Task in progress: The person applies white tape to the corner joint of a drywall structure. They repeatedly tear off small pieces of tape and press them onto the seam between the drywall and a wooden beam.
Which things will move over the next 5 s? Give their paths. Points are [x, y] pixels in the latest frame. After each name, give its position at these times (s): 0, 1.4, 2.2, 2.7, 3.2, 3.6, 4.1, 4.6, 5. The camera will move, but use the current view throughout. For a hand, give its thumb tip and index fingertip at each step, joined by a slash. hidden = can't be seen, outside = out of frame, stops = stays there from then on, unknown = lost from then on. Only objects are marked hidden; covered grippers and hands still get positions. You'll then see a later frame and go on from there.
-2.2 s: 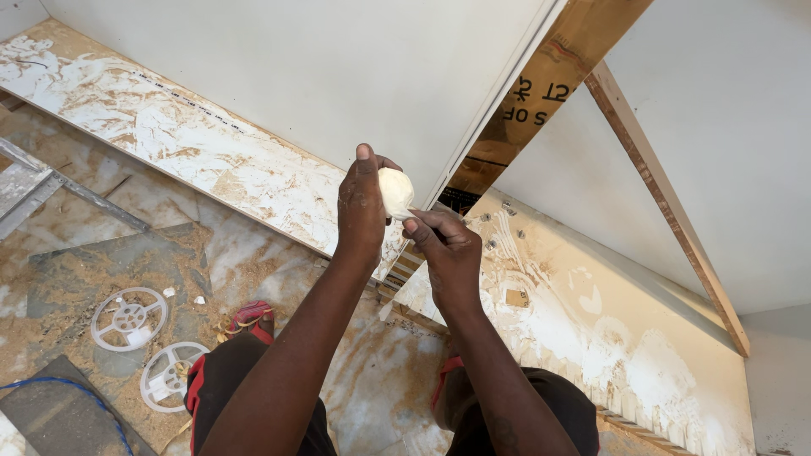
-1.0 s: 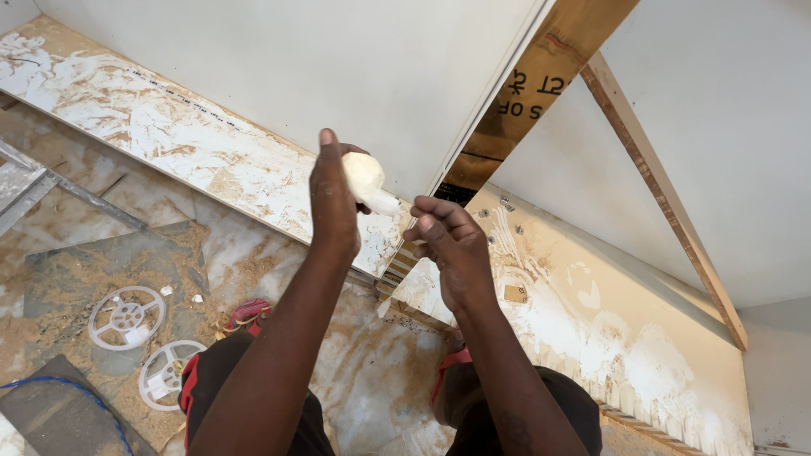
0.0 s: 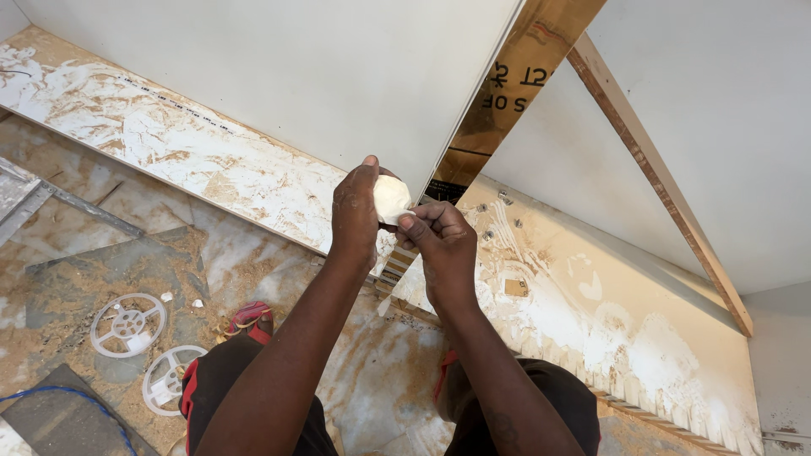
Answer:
ball of white masking tape: [390, 198] [397, 221] [394, 215] [413, 233] [417, 235] [418, 236] [416, 234] [417, 235] [395, 218]
left hand: [368, 160]/[393, 182] [377, 171]/[401, 195] [393, 181]/[393, 182] [418, 203]/[417, 203] [424, 202]/[425, 206] [426, 204]/[427, 206] [424, 203]/[424, 205] [427, 204]/[429, 206] [404, 189]/[400, 190]
right hand: [404, 218]/[410, 216] [391, 245]/[402, 210] [448, 246]/[447, 238] [433, 246]/[431, 247] [443, 254]/[446, 251] [437, 248]/[441, 233] [435, 251]/[434, 252] [429, 261]/[430, 259] [394, 278]/[403, 247]

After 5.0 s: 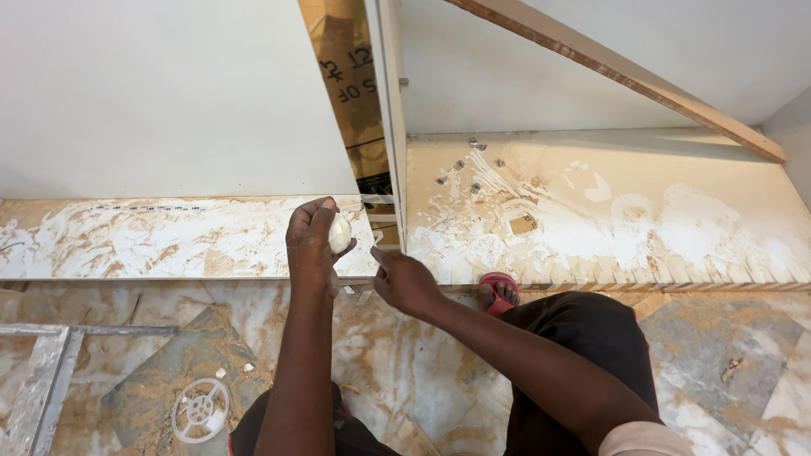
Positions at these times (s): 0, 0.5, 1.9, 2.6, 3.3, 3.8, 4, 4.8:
ball of white masking tape: [338, 233] [317, 233] [293, 214] [284, 207] [292, 208] [301, 217] [302, 214] [309, 230]
strip of white masking tape: hidden hidden [294, 184] [312, 201] [320, 204] [303, 207] [310, 213] hidden
left hand: [329, 204]/[331, 204] [310, 219]/[306, 208] [255, 208]/[284, 189] [295, 209]/[276, 182] [307, 208]/[287, 182] [283, 200]/[289, 188] [280, 202]/[287, 191] [284, 215]/[288, 193]
right hand: [377, 281]/[373, 248] [323, 263]/[340, 214] [323, 203]/[308, 193] [337, 209]/[325, 210] [339, 211]/[332, 213] [333, 222]/[335, 225] [331, 222]/[337, 230] [330, 241]/[334, 241]

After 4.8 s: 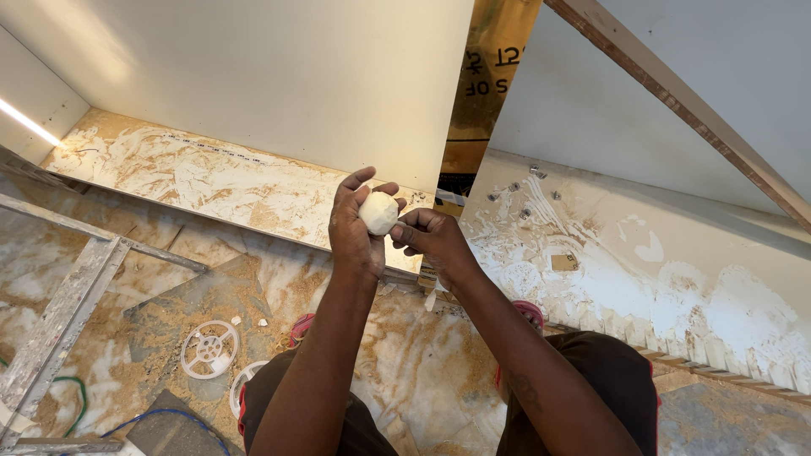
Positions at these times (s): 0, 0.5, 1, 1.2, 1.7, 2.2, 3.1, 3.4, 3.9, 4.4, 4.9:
ball of white masking tape: [379, 213] [386, 226] [397, 224] [399, 229] hidden hidden [412, 238] [414, 242] stops
left hand: [362, 192]/[369, 172] [379, 199]/[380, 169] [376, 179]/[405, 178] [381, 183]/[414, 187] [374, 200]/[390, 187] [354, 175]/[370, 163] [416, 208]/[424, 196] [420, 211]/[423, 198] stops
right hand: [394, 229]/[396, 230] [393, 247]/[401, 192] [392, 248]/[402, 213] [394, 253]/[403, 219] [345, 181]/[352, 182] unknown

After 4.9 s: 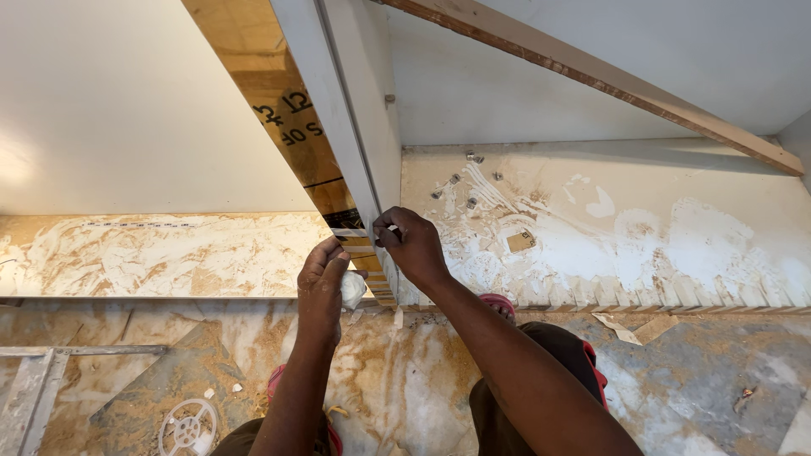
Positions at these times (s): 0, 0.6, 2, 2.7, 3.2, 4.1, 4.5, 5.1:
ball of white masking tape: [351, 288] [347, 286] [342, 284] [291, 287] [261, 287] [281, 258] [282, 260] [276, 266]
strip of white masking tape: [361, 251] [361, 251] [356, 250] [310, 256] [297, 224] [256, 253] [259, 259] [266, 271]
left hand: [343, 256]/[343, 239] [341, 253]/[345, 236] [334, 250]/[342, 237] [280, 252]/[289, 247] [249, 273]/[252, 259] [198, 262]/[276, 233] [236, 249]/[276, 232] [235, 251]/[286, 232]
right hand: [377, 233]/[378, 229] [386, 244]/[385, 211] [380, 258]/[380, 254] [317, 327]/[315, 259] [279, 289]/[284, 224] [298, 300]/[279, 257] [303, 300]/[282, 261] [300, 307]/[281, 268]

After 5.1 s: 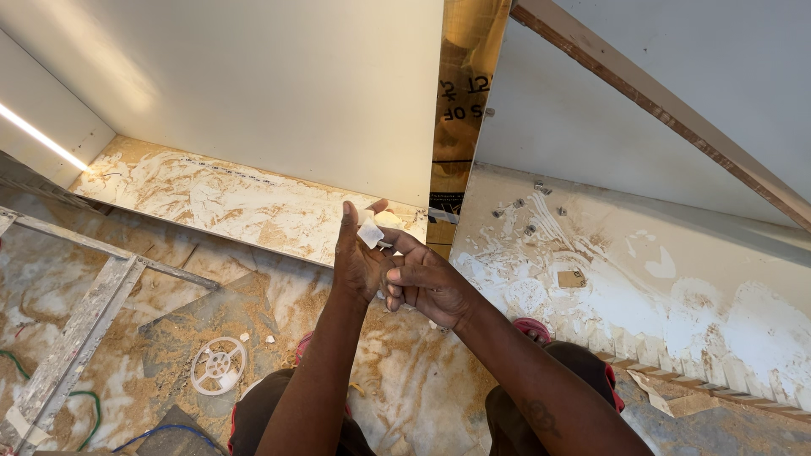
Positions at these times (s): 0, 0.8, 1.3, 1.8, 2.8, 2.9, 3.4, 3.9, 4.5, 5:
ball of white masking tape: [369, 233] [362, 226] [377, 231] [386, 244] [389, 251] [388, 252] [392, 249] [380, 227] [385, 246] [390, 245]
strip of white masking tape: [370, 232] [388, 233] [398, 244] hidden hidden hidden hidden hidden hidden hidden
left hand: [343, 208]/[383, 206] [341, 208]/[354, 196] [355, 210]/[367, 196] [373, 219]/[382, 208] [349, 219]/[393, 218] [353, 222]/[395, 221] [362, 216]/[396, 229] [359, 209]/[376, 205] [356, 208]/[384, 223] [366, 208]/[393, 226]
right hand: [393, 271]/[376, 234] [414, 241]/[416, 251] [410, 244]/[414, 254] [409, 251]/[411, 251] [394, 270]/[402, 235] [396, 270]/[403, 235] [416, 259]/[416, 234] [504, 205]/[501, 197] [467, 221]/[463, 206] [467, 215]/[465, 209]

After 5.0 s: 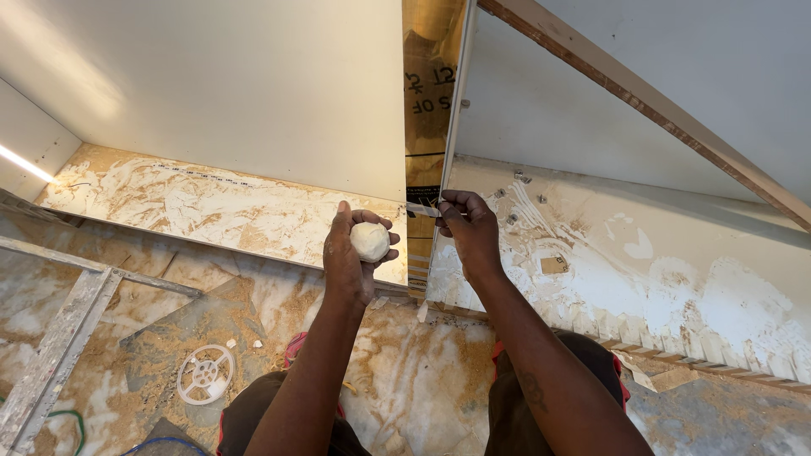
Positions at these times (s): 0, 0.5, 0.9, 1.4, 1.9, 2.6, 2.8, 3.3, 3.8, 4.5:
ball of white masking tape: [369, 241] [378, 246] [389, 249] [404, 265] [357, 236] [340, 234] [345, 224] [356, 222] [347, 218] [332, 226]
strip of white masking tape: [423, 209] [429, 208] [428, 208] [421, 208] [380, 213] [312, 171] [321, 185] [333, 199] [336, 208] [341, 212]
left hand: [342, 204]/[370, 221] [364, 209]/[382, 225] [381, 215]/[398, 226] [410, 235]/[418, 222] [351, 214]/[360, 208] [304, 205]/[350, 205] [284, 207]/[343, 199] [300, 211]/[353, 196] [325, 203]/[344, 192] [307, 202]/[328, 196]
right hand: [445, 206]/[443, 200] [457, 213]/[457, 210] [439, 212]/[442, 199] [441, 224]/[441, 220] [383, 270]/[385, 221] [347, 226]/[336, 186] [372, 220]/[347, 194] [379, 228]/[352, 206] [375, 232]/[351, 213] [389, 225]/[379, 221]

